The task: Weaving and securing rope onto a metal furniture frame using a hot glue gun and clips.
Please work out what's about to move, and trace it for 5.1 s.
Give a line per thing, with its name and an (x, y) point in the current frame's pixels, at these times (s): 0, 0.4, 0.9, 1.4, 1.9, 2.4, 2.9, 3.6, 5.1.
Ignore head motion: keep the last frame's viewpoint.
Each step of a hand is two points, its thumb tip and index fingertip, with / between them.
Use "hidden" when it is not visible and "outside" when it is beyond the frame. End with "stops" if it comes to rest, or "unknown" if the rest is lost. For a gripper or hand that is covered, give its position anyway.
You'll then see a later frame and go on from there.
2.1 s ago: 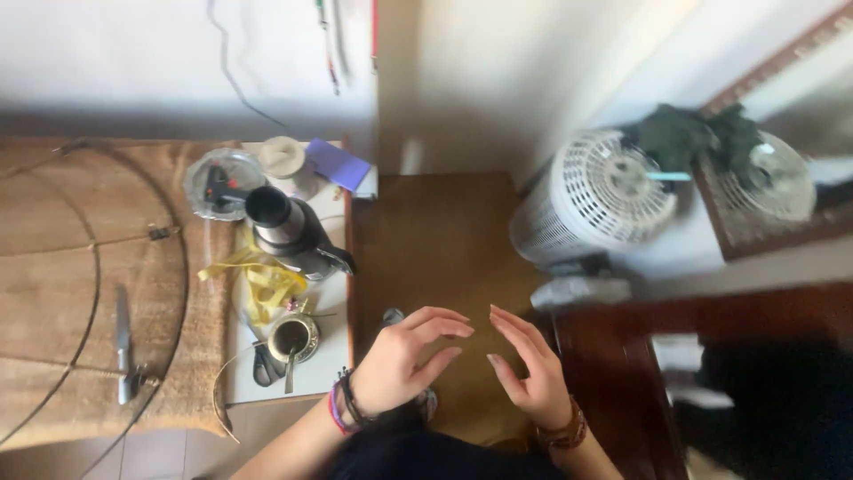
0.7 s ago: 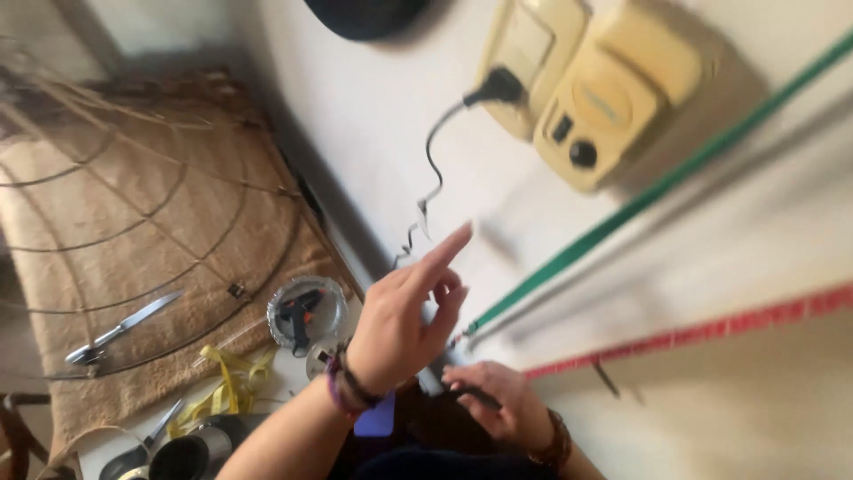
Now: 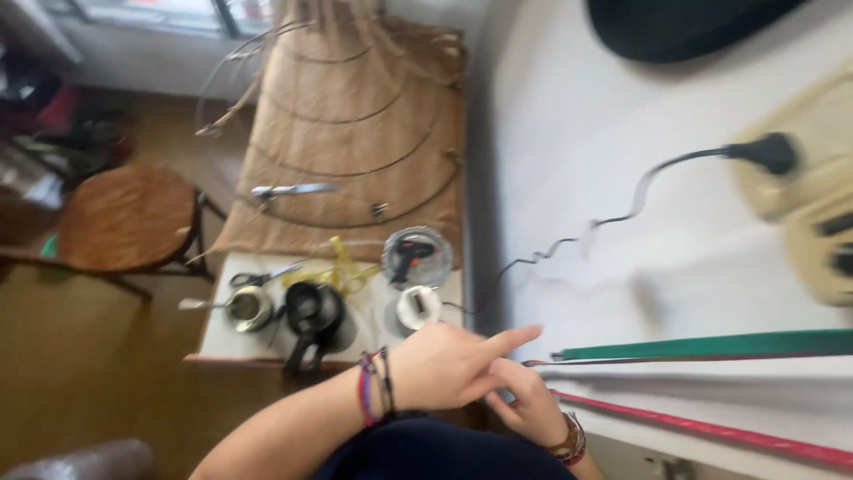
black steel thermos: (312, 317) (312, 317) (339, 232) (347, 236) (347, 281) (337, 299) (341, 301) (346, 301) (411, 266)
mate cup with metal straw: (248, 308) (248, 308) (248, 308) (248, 308) (248, 308) (248, 308) (248, 308) (318, 268) (135, 247)
left hand: (494, 377)/(532, 326) (242, 377)/(262, 341) (191, 359)/(202, 306) (162, 295)/(164, 251) (183, 277)/(190, 241) (218, 285)/(231, 255) (231, 286)/(244, 255) (323, 306)/(343, 257) (127, 282)/(54, 191)
right hand: (490, 397)/(481, 379) (369, 328)/(383, 305) (377, 292)/(393, 284) (416, 288)/(396, 308) (434, 302)/(427, 337) (388, 310)/(414, 347) (386, 309)/(410, 349) (390, 318)/(408, 359) (438, 317)/(433, 298)

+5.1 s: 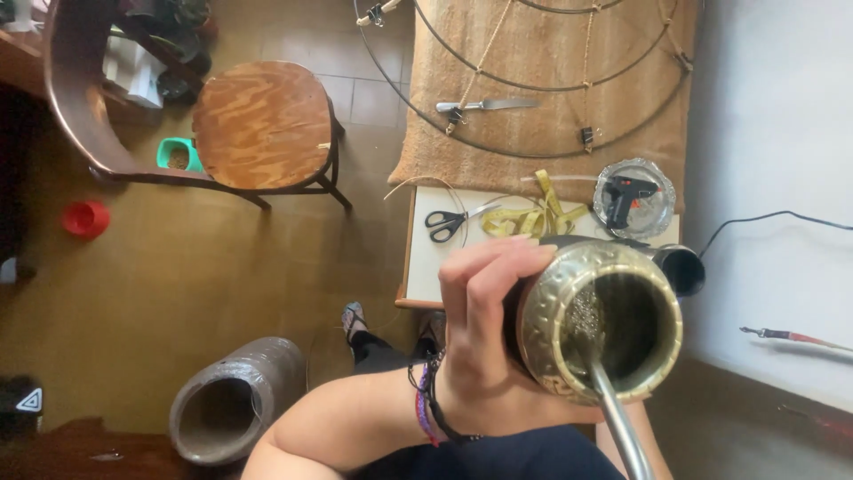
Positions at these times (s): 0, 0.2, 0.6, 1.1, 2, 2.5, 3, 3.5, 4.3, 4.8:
black steel thermos: (640, 256) (606, 253) (610, 259) (607, 253) (605, 256) (656, 225) stops
mate cup with metal straw: (597, 320) (607, 340) (608, 351) (600, 336) (474, 264) (517, 250) stops
rope-wrapped metal ring frame: (533, 73) (533, 73) (533, 73) (533, 73) (533, 73) (533, 73) (533, 73) (533, 73) outside outside
left hand: (629, 384)/(539, 255) (633, 396)/(550, 266) (635, 408)/(548, 278) (623, 388)/(541, 258) (472, 292)/(466, 234) (398, 189)/(420, 164) (470, 89)/(493, 66) (542, 11)/outside outside outside
right hand: (653, 310)/(638, 285) (652, 309)/(637, 284) (645, 314)/(631, 291) (648, 306)/(634, 282) (652, 300)/(643, 299) (642, 320)/(642, 314) (500, 140)/(521, 130) (515, 140)/(516, 147) (530, 154)/(516, 148) (599, 131)/(569, 115)

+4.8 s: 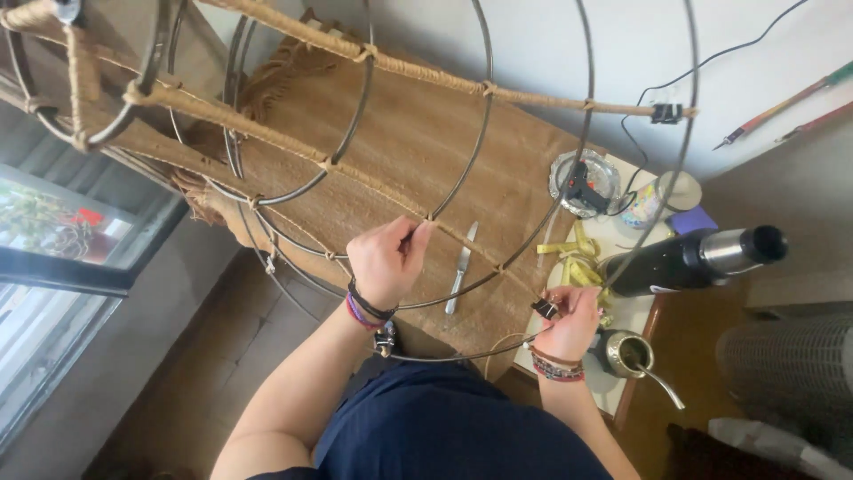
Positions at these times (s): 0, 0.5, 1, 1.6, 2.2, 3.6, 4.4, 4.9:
rope-wrapped metal ring frame: (333, 160) (358, 92) (359, 78) (334, 131) (324, 164) (314, 172) (270, 132) (272, 91)
black binder clip: hidden hidden (507, 95) (500, 124) (476, 166) (476, 175) (435, 223) (431, 227)
left hand: (427, 225)/(416, 243) (399, 223)/(400, 248) (338, 151)/(350, 164) (316, 167)/(339, 193) (306, 196)/(330, 216) (383, 337)/(353, 267) (115, 296)/(176, 252) (107, 233)/(166, 173)
right hand: (600, 281)/(574, 303) (734, 345)/(668, 339) (464, 340)/(467, 335) (357, 341)/(372, 355) (336, 348)/(348, 349) (417, 220)/(432, 248) (335, 230)/(331, 252) (332, 218)/(322, 238)

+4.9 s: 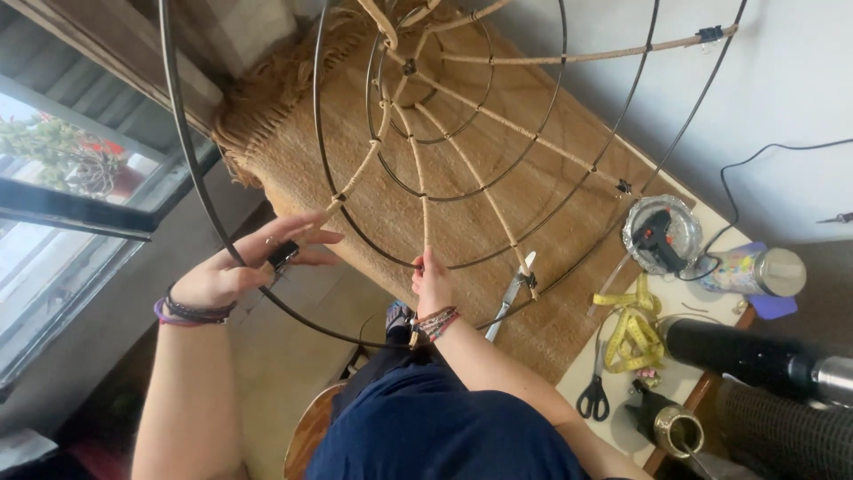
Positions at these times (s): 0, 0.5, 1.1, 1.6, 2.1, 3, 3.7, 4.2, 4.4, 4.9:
rope-wrapped metal ring frame: (446, 147) (480, 156) (425, 158) (449, 158) (444, 146) (424, 142) (421, 155) (421, 155) (421, 155) (426, 180)
silver table knife: (510, 296) (510, 296) (498, 299) (575, 324) (583, 304) (581, 289) (544, 282) (552, 277) stops
black-handled scissors: (594, 389) (594, 389) (594, 389) (594, 389) (594, 389) (594, 389) (594, 389) (588, 376) (587, 372) (576, 393)
black binder clip: (529, 280) (527, 290) (507, 272) (505, 282) (487, 287) (454, 282) (434, 261) stops
left hand: (265, 285)/(321, 217) (380, 268)/(370, 237) (465, 311)/(451, 309) (461, 317)/(446, 318) (438, 320)/(427, 316) (401, 300)/(392, 300) (456, 312)/(470, 302) (446, 346)/(458, 340) (448, 349)/(460, 341) (408, 309)/(410, 298)
right hand: (429, 247)/(414, 265) (480, 274)/(476, 262) (484, 333)/(493, 341) (568, 369)/(576, 376) (563, 331)/(570, 342) (562, 312)/(578, 322) (525, 316)/(542, 316) (581, 394)/(600, 387) (582, 391)/(597, 383) (572, 403)/(589, 391)

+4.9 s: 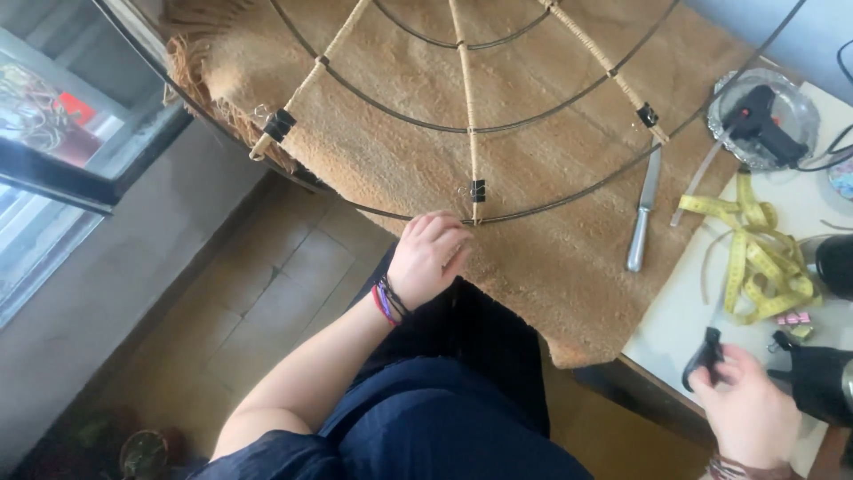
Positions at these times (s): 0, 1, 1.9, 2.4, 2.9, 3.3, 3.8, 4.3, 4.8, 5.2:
rope-wrapped metal ring frame: (460, 87) (456, 94) (450, 71) (450, 74) (462, 100) (461, 102) (451, 86) (474, 113) stops
black-handled scissors: (706, 357) (438, 195) (515, 217) (590, 262) (482, 216) (461, 209) (591, 231) (604, 230) stops
black binder clip: (477, 191) (448, 183) (519, 195) (584, 231) (459, 188) (452, 180) (559, 191) stops
grey-fronted wooden drawer: hidden hidden hidden hidden hidden hidden hidden hidden (592, 327) (589, 308)
left hand: (468, 251)/(470, 234) (438, 216)/(431, 216) (461, 213)/(452, 208) (466, 214)/(449, 201) (458, 212)/(439, 212) (456, 210)/(439, 210) (458, 206)/(450, 200) (573, 304)/(580, 295) (592, 358)/(612, 350) (578, 360)/(597, 351)
right hand: (706, 372)/(729, 353) (426, 184)/(467, 204) (494, 208)/(514, 231) (573, 244)/(580, 262) (464, 199)/(482, 215) (456, 199)/(473, 211) (583, 242)/(613, 249) (600, 360)/(598, 353) (565, 320)/(577, 309) (555, 307)/(569, 302)

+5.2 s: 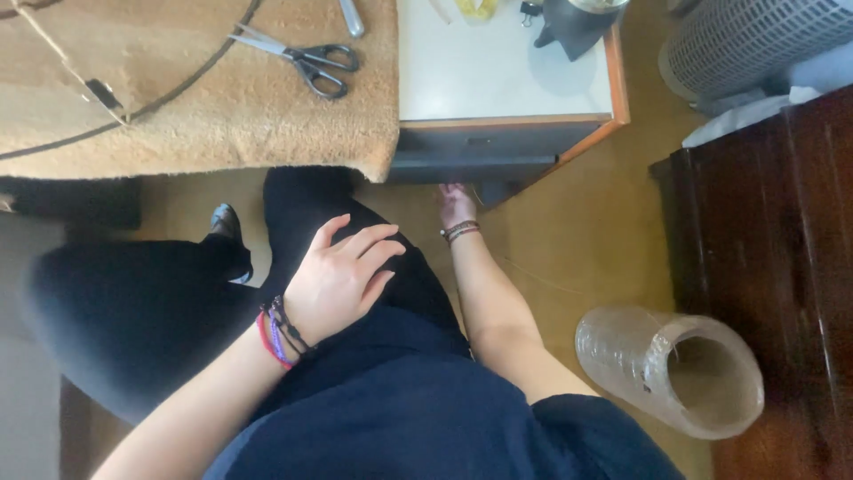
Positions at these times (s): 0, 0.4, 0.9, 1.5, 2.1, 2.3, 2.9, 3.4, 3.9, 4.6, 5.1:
grey-fronted wooden drawer: (469, 171) (475, 196) (479, 204) (508, 223) stops
black stapler with grey sheet: hidden (470, 181) (470, 181) (470, 190) (566, 222) (551, 231) (598, 242) (588, 235) (579, 227) (513, 231) (509, 227)
pink item in clear packet: hidden (411, 239) (411, 239) (411, 239) (411, 239) (411, 239) (462, 248) (479, 252) (472, 268) (478, 249) (483, 265)
left hand: (388, 274)/(399, 251) (413, 289)/(420, 268) (417, 293)/(422, 270) (417, 295)/(422, 271) (421, 285)/(428, 261) (430, 291)/(436, 272) (442, 247)/(461, 233) (458, 269)/(476, 273) (487, 242)/(484, 221) (479, 261)/(457, 240) (462, 189)/(463, 184)
right hand: (445, 193)/(454, 178) (473, 241)/(474, 233) (456, 250)/(462, 207) (486, 209)/(483, 165) (559, 253)/(580, 213) (547, 261)/(561, 223) (597, 279)/(602, 233) (592, 278)/(588, 238) (576, 255)/(586, 229) (526, 250)/(529, 220) (504, 248)/(515, 212)

